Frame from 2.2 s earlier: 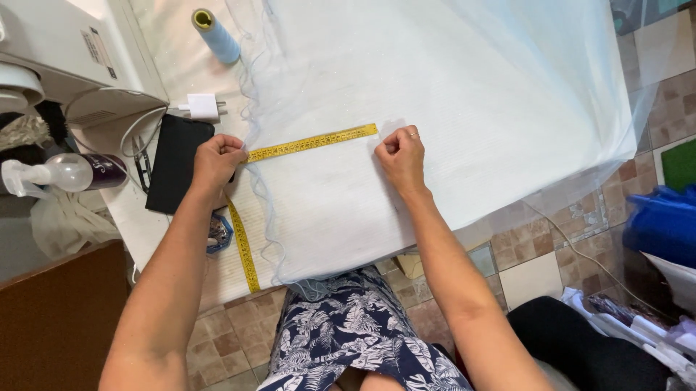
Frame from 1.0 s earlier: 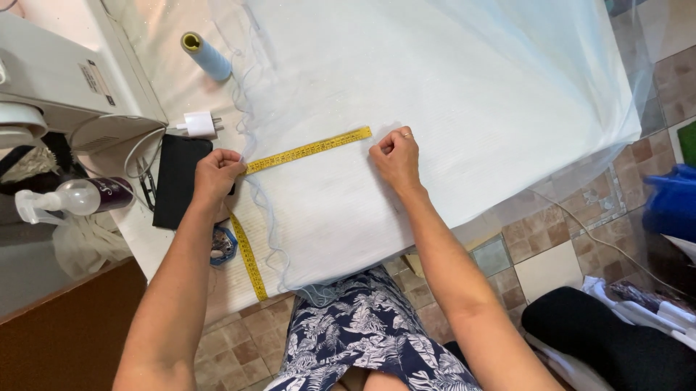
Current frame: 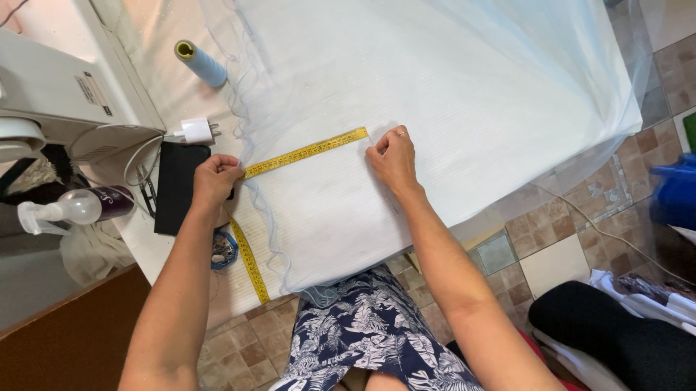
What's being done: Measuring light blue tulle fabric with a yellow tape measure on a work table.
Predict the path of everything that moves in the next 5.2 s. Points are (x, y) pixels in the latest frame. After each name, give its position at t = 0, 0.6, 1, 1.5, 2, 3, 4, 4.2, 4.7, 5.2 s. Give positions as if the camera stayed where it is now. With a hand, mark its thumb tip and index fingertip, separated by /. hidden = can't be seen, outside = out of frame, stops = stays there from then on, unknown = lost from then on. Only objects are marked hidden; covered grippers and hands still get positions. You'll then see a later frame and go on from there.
yellow tape measure: (288, 159) (288, 159) (288, 159) (288, 159) (288, 159) (290, 158) (296, 166) (296, 165) (295, 169) (294, 180)
light blue tulle fabric: (448, 111) (448, 111) (448, 111) (448, 111) (448, 111) (446, 83) (444, 91) (448, 126) (437, 157) (440, 114)
left hand: (243, 173)/(240, 164) (242, 174)/(240, 165) (243, 174)/(239, 165) (243, 174)/(240, 165) (242, 173)/(239, 165) (243, 169)/(240, 167) (251, 184)/(247, 179) (251, 183)/(246, 177) (252, 185)/(246, 188) (254, 201)/(250, 198)
right hand: (376, 153)/(380, 155) (377, 152)/(380, 155) (377, 151)/(378, 153) (375, 149)/(377, 152) (372, 148)/(376, 150) (559, 121)/(637, 116) (567, 121)/(579, 128) (581, 120)/(609, 121) (562, 143)/(566, 151) (579, 157)/(583, 167)

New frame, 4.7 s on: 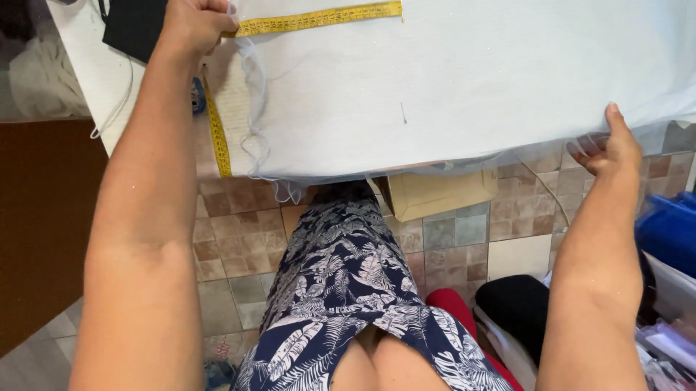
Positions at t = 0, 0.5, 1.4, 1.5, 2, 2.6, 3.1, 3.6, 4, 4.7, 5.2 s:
yellow tape measure: (296, 22) (291, 33) (336, 174) (334, 175) (337, 169) (313, 191) (330, 22) (328, 23) (326, 25) (310, 18) (305, 21)
light blue tulle fabric: (468, 71) (493, 9) (503, 43) (497, 47) (498, 49) outside stops
left hand: (237, 23)/(228, 19) (234, 40)/(229, 34) (275, 185)/(274, 178) (276, 187)/(274, 181) (276, 183)/(271, 175) (273, 205)/(269, 202) (262, 19)/(259, 20) (265, 18)/(263, 15) (263, 17)/(264, 10) (251, 8)/(245, 5) (243, 19)/outside
right hand: (610, 101)/(607, 116) (622, 122)/(619, 137) (659, 208)/(652, 219) (640, 201)/(633, 213) (431, 163)/(439, 147) (404, 172)/(409, 166) (441, 39)/(446, 31) (422, 31)/(427, 24) (420, 31)/(427, 23) (408, 22)/(418, 14) (397, 31)/(413, 17)

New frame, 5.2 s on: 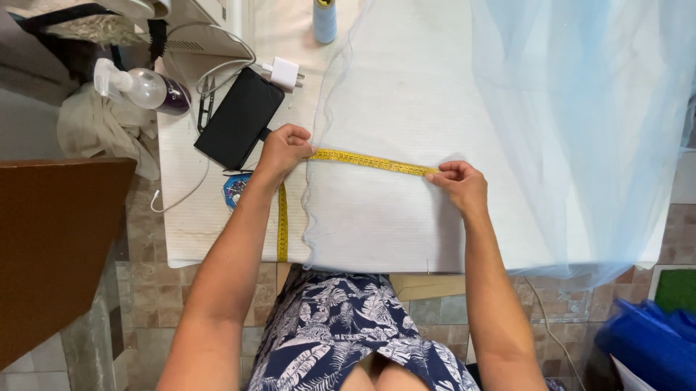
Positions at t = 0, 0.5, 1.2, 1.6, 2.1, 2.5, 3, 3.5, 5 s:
yellow tape measure: (359, 160) (355, 162) (356, 163) (360, 163) (359, 158) (357, 156) (366, 157) (344, 157) (371, 153)
left hand: (313, 154)/(308, 137) (309, 155)/(309, 140) (314, 154)/(311, 140) (318, 158)/(317, 142) (314, 152)/(308, 140) (311, 152)/(306, 141) (314, 150)/(308, 142) (313, 148)/(308, 143) (327, 142)/(316, 133)
right hand: (428, 178)/(440, 169) (429, 177)/(435, 174) (430, 175)/(437, 175) (436, 174)/(441, 176) (434, 174)/(442, 174) (427, 176)/(437, 173) (430, 164)/(437, 167) (343, 152)/(348, 149) (254, 183)/(260, 178)

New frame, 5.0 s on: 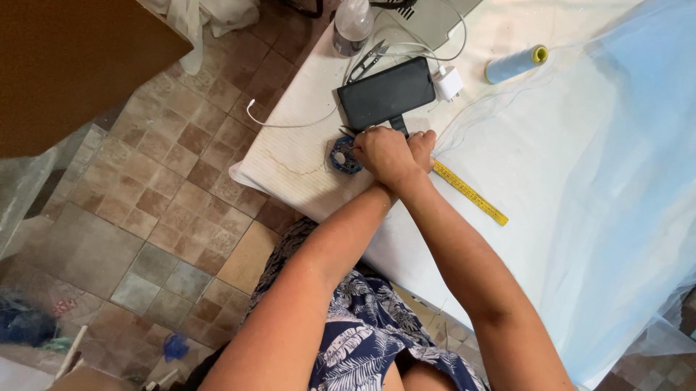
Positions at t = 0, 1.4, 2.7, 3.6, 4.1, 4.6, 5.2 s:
light blue tulle fabric: (565, 201) (565, 201) (565, 201) (565, 201) (565, 201) (565, 201) (557, 249)
right hand: (357, 153)/(363, 152) (502, 235)/(503, 238) (504, 236)/(503, 243) (508, 236)/(505, 241) (509, 236)/(505, 239) (511, 234)/(509, 238) (574, 274)/(611, 296)

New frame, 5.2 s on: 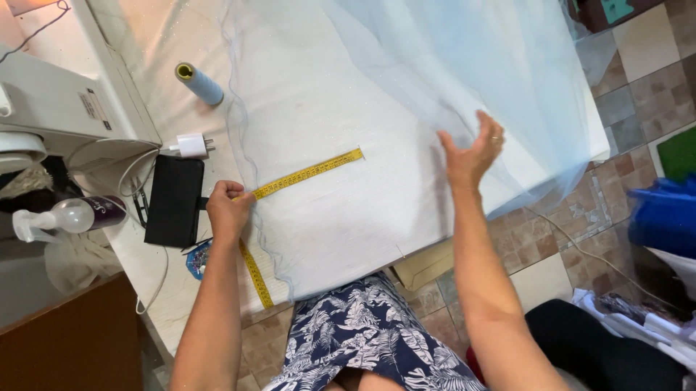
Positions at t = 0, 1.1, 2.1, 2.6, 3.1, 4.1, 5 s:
yellow tape measure: (294, 178) (359, 293) (354, 301) (352, 298) (353, 297) (351, 308) (346, 320)
light blue tulle fabric: (419, 122) (431, 122) (433, 168) (427, 147) (432, 175) (432, 176) (435, 186)
left hand: (250, 198)/(242, 190) (315, 326)/(319, 316) (323, 323)/(322, 311) (324, 325)/(323, 312) (324, 323)/(322, 311) (323, 339)/(319, 325) (325, 346)/(322, 332)
right hand: (438, 132)/(478, 114) (537, 201)/(540, 202) (406, 282)/(401, 270) (402, 270)/(404, 266) (402, 269)/(403, 264) (402, 275)/(405, 272) (380, 298)/(378, 292)

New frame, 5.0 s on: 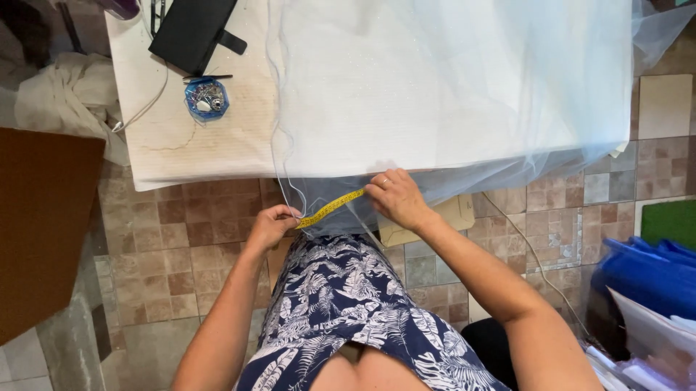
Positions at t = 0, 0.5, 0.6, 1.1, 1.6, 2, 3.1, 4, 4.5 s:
yellow tape measure: (329, 207) (307, 224) (309, 227) (328, 123) (339, 87) (329, 85) (323, 82) (320, 86) (317, 84)
light blue tulle fabric: (462, 100) (458, 90) (459, 75) stops
left hand: (300, 226)/(300, 214) (299, 224)/(297, 212) (295, 228)/(291, 219) (289, 128)/(285, 125) (288, 86)/(286, 86) (281, 85)/(276, 81) (289, 83)/(289, 87) (274, 92)/(271, 88) (268, 92)/(272, 82)
right hand: (371, 196)/(370, 190) (323, 226)/(328, 217) (324, 226)/(332, 223) (375, 123)/(372, 117) (397, 87)/(397, 82) (397, 87)/(399, 80) (397, 81)/(398, 76) (388, 81)/(394, 76) (388, 82)/(394, 75)

